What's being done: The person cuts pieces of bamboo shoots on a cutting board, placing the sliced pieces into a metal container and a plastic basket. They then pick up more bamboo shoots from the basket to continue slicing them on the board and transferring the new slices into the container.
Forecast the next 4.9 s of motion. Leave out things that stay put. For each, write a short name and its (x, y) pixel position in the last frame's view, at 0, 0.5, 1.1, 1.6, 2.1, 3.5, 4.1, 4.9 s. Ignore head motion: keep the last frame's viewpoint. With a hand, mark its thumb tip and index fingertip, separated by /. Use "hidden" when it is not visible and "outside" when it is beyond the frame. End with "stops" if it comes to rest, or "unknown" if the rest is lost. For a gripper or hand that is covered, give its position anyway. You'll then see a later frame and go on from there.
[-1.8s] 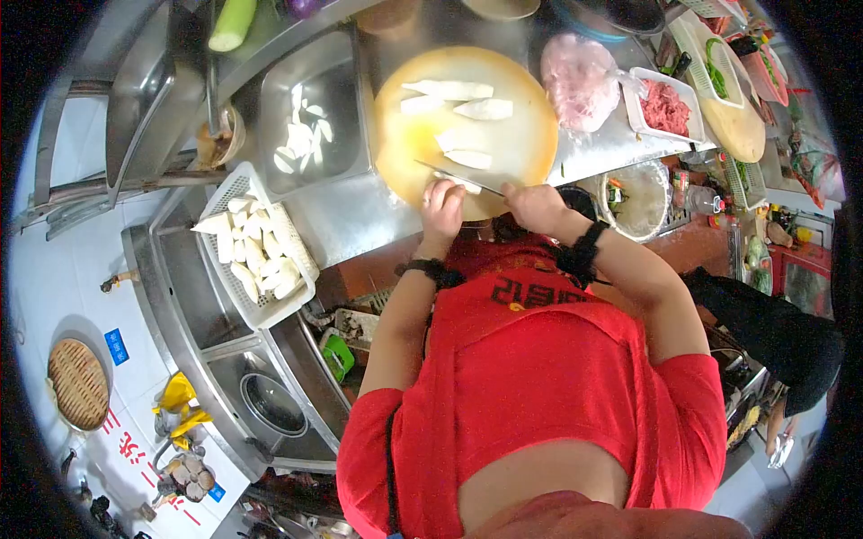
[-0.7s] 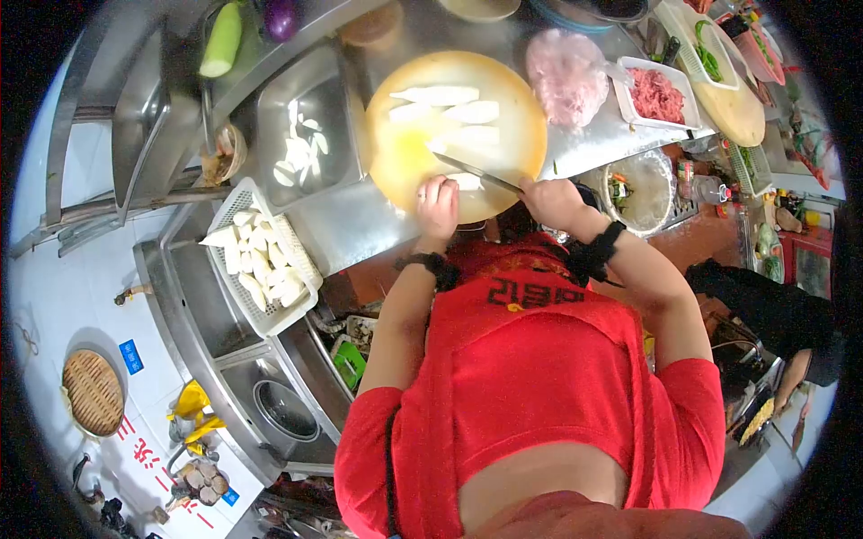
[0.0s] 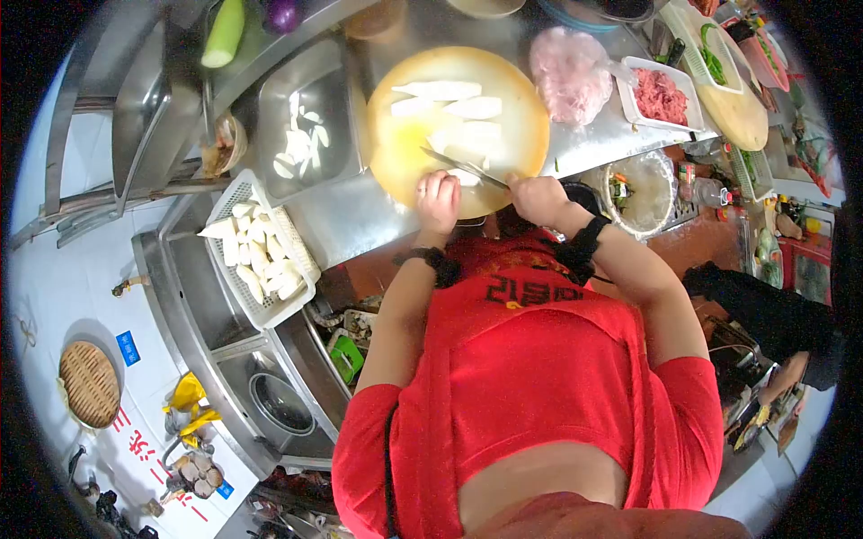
kitchen cleaver: (468, 167) (469, 168) (463, 166) (458, 167) (468, 167) (466, 171) (453, 168) (447, 173)
right hand: (514, 193)/(519, 187) (517, 196)/(525, 190) (503, 197)/(513, 190) (501, 191)/(510, 185) (502, 192)/(503, 187) (510, 196)/(515, 188) (502, 195)/(509, 186) (491, 197)/(499, 190)

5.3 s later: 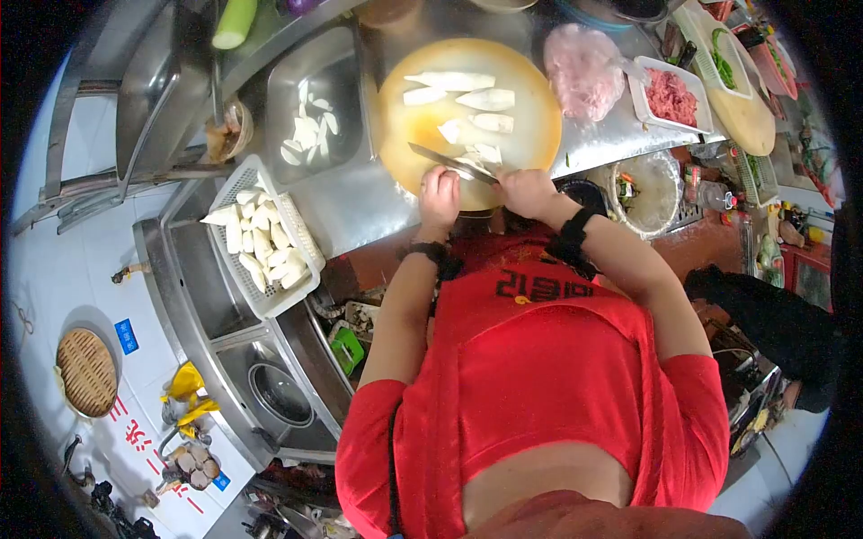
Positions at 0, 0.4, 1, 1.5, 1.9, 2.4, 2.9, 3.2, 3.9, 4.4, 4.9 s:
kitchen cleaver: (456, 163) (454, 162) (453, 165) (462, 168) (447, 166) (474, 184) (484, 189) (481, 171) (470, 157) (468, 156) (463, 157)
short bamboo shoot piece: (492, 123) (492, 123) (492, 123) (492, 123) (492, 123) (492, 123) (491, 114) (454, 115) (458, 170) stops
left hand: (457, 178)/(454, 174) (456, 177)/(452, 174) (456, 178)/(451, 174) (456, 177)/(452, 173) (456, 177)/(452, 174) (455, 113)/(455, 101) (494, 140)/(499, 119) (454, 129)/(444, 104) (454, 181)/(450, 173) stops
right hand: (500, 189)/(500, 176) (498, 186)/(498, 171) (495, 193)/(499, 177) (505, 195)/(515, 184) (495, 191)/(497, 179) (503, 201)/(511, 191) (509, 206)/(513, 198) (521, 195)/(521, 187) (513, 184)/(522, 179) (512, 184)/(521, 181) (504, 184)/(515, 179)

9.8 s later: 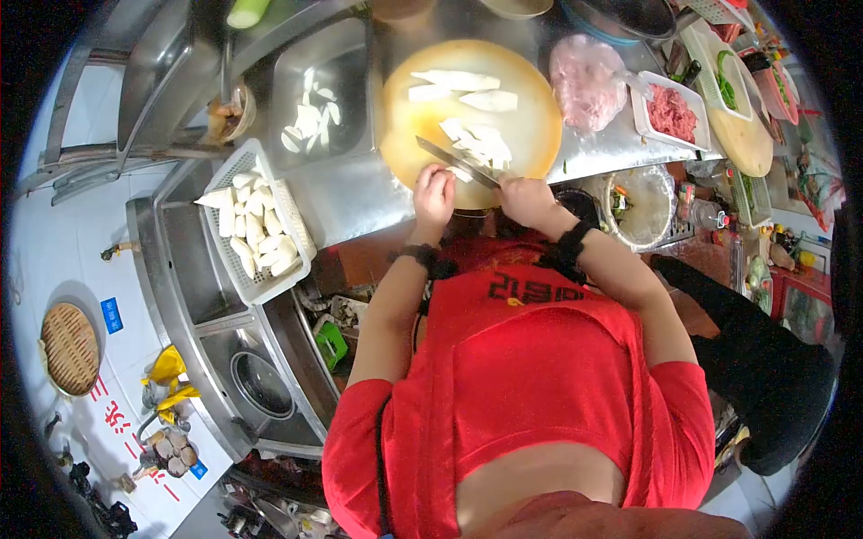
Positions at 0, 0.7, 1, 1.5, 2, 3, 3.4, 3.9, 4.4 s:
kitchen cleaver: (460, 163) (457, 160) (461, 162) (465, 163) (460, 164) (459, 167) (453, 163) (548, 142) (531, 147)
left hand: (452, 179)/(450, 178) (452, 178)/(449, 177) (451, 177)/(448, 177) (452, 177)/(450, 177) (452, 178)/(449, 177) (451, 177)/(449, 177) (453, 176)/(449, 174) (494, 173)/(471, 145) (503, 156)/(481, 122)
right hand: (496, 191)/(508, 185) (498, 191)/(507, 185) (499, 191)/(509, 183) (503, 193)/(512, 184) (499, 196)/(505, 185) (501, 197)/(507, 188) (491, 191)/(502, 183) (603, 184)/(603, 159) (571, 175)/(559, 154)

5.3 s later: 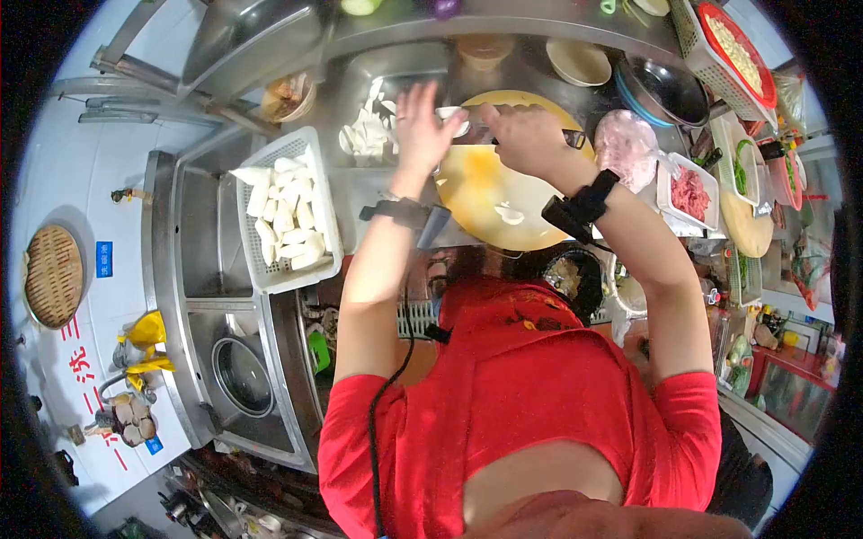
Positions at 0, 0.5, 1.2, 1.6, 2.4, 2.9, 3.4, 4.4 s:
kitchen cleaver: (465, 125) (539, 168) (571, 209) (572, 210) (571, 210) (572, 209) (573, 208) (561, 205)
tapered bamboo shoot piece: (544, 154) (544, 154) (544, 154) (544, 154) (544, 154) (544, 154) (544, 154) (511, 197)
bunch of bamboo shoot slices: (425, 119) (377, 132) stops
left hand: (462, 117)/(432, 85) (442, 128)/(434, 109) (512, 175)/(512, 162) (512, 182)/(513, 170) (434, 126)/(431, 110) (505, 205)/(505, 196) (449, 130)/(448, 120) (507, 212)/(505, 203)
right hand: (504, 147)/(492, 119) (584, 207)/(589, 183) (593, 257)/(597, 253) (593, 256)/(598, 254) (594, 255)/(598, 252) (593, 253)/(598, 253) (593, 254)/(596, 250) (584, 251)/(589, 247)

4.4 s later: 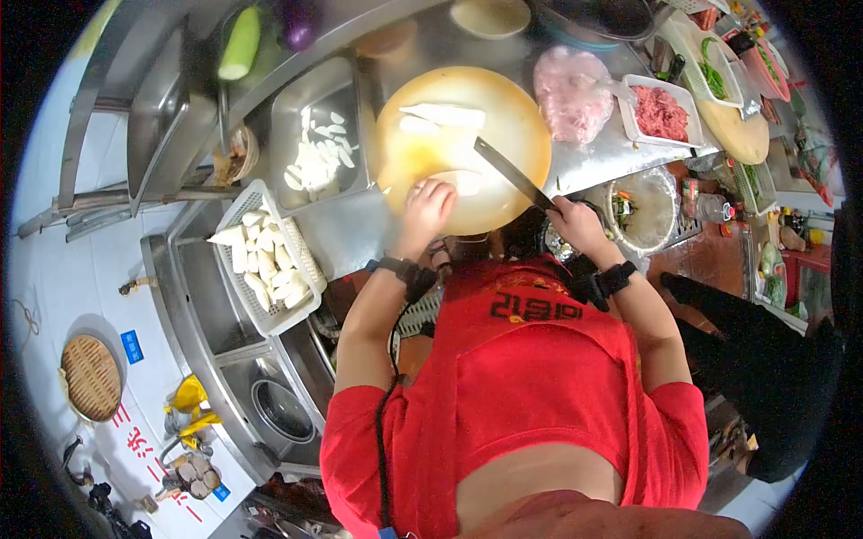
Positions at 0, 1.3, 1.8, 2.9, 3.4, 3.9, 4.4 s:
kitchen cleaver: (512, 172) (482, 187) (477, 185) (469, 183) (465, 184) (460, 182) (462, 178)
right hand: (550, 215)/(556, 208) (523, 219)/(530, 213) (519, 214)/(526, 207) (513, 210)/(520, 205) (506, 214)/(515, 210) stops

